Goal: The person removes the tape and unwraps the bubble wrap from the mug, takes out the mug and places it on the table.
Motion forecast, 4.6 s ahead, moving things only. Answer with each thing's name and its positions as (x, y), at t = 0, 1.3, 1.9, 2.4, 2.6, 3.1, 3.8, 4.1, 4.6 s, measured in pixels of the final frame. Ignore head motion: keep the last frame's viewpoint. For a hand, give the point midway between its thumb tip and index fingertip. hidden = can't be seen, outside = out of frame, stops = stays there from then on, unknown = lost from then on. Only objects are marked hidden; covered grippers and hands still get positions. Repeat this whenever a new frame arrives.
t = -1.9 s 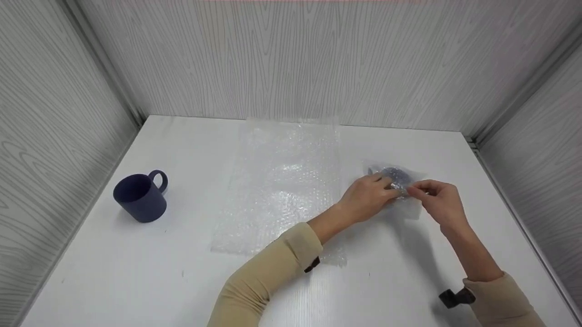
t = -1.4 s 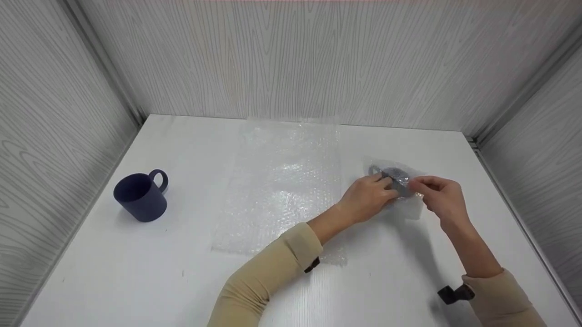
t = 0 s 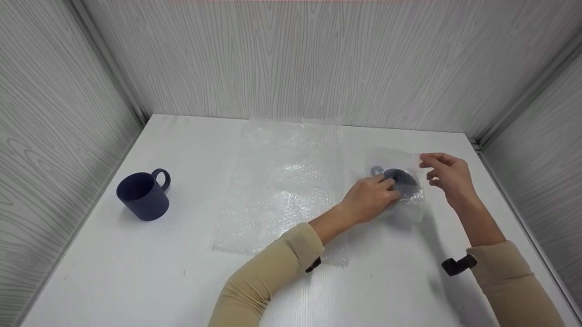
right hand: (417, 154) (409, 140) (406, 143) (414, 148) (415, 153) (411, 168) (405, 172) stops

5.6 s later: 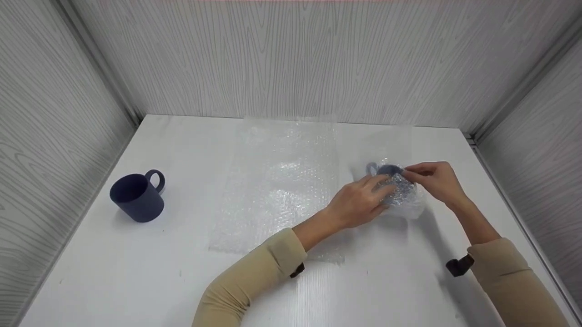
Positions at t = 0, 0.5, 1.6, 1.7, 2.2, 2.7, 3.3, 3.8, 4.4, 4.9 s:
clear bubble wrap sheet: (388, 180) (388, 180) (388, 184) (388, 185) (387, 186) (386, 189) (382, 192) stops
left hand: (388, 192) (380, 191) (376, 216) (376, 221) (376, 234) (372, 246) (370, 255) (368, 251) (366, 219) (366, 191)

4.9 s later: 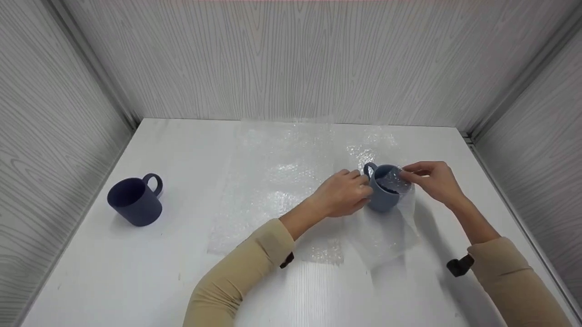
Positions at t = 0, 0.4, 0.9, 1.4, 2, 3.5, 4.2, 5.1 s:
clear bubble wrap sheet: (380, 194) (380, 195) (380, 195) (381, 196) (381, 196) (385, 199) (387, 199) (391, 200)
left hand: (363, 192) (369, 182) (372, 181) stops
right hand: (398, 168) (398, 167) (396, 166) (391, 167) (387, 173) (412, 185) (428, 188) (445, 200)

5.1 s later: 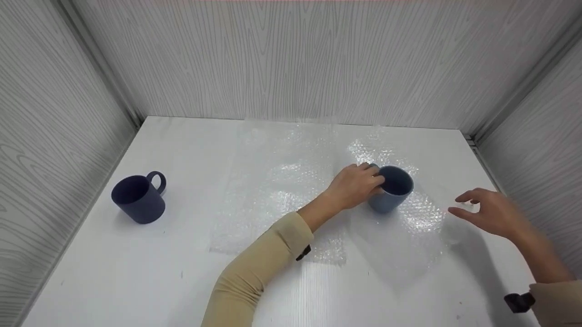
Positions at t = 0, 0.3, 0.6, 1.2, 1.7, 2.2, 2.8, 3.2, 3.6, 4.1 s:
left hand: (377, 183) (377, 183) (377, 183) (377, 183) (377, 183) (377, 183) (390, 181) (398, 183) (402, 183) (407, 189)
right hand: (448, 202) (447, 208) (445, 213) (447, 223) (441, 221) (427, 220) stops

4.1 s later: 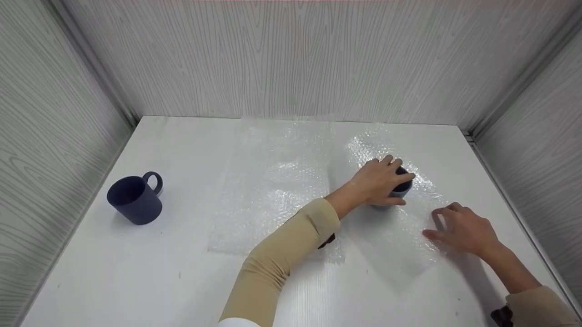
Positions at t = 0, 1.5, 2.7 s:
light blue mug: (389, 186) (385, 187) (338, 185)
left hand: (405, 186) (397, 186) (350, 185)

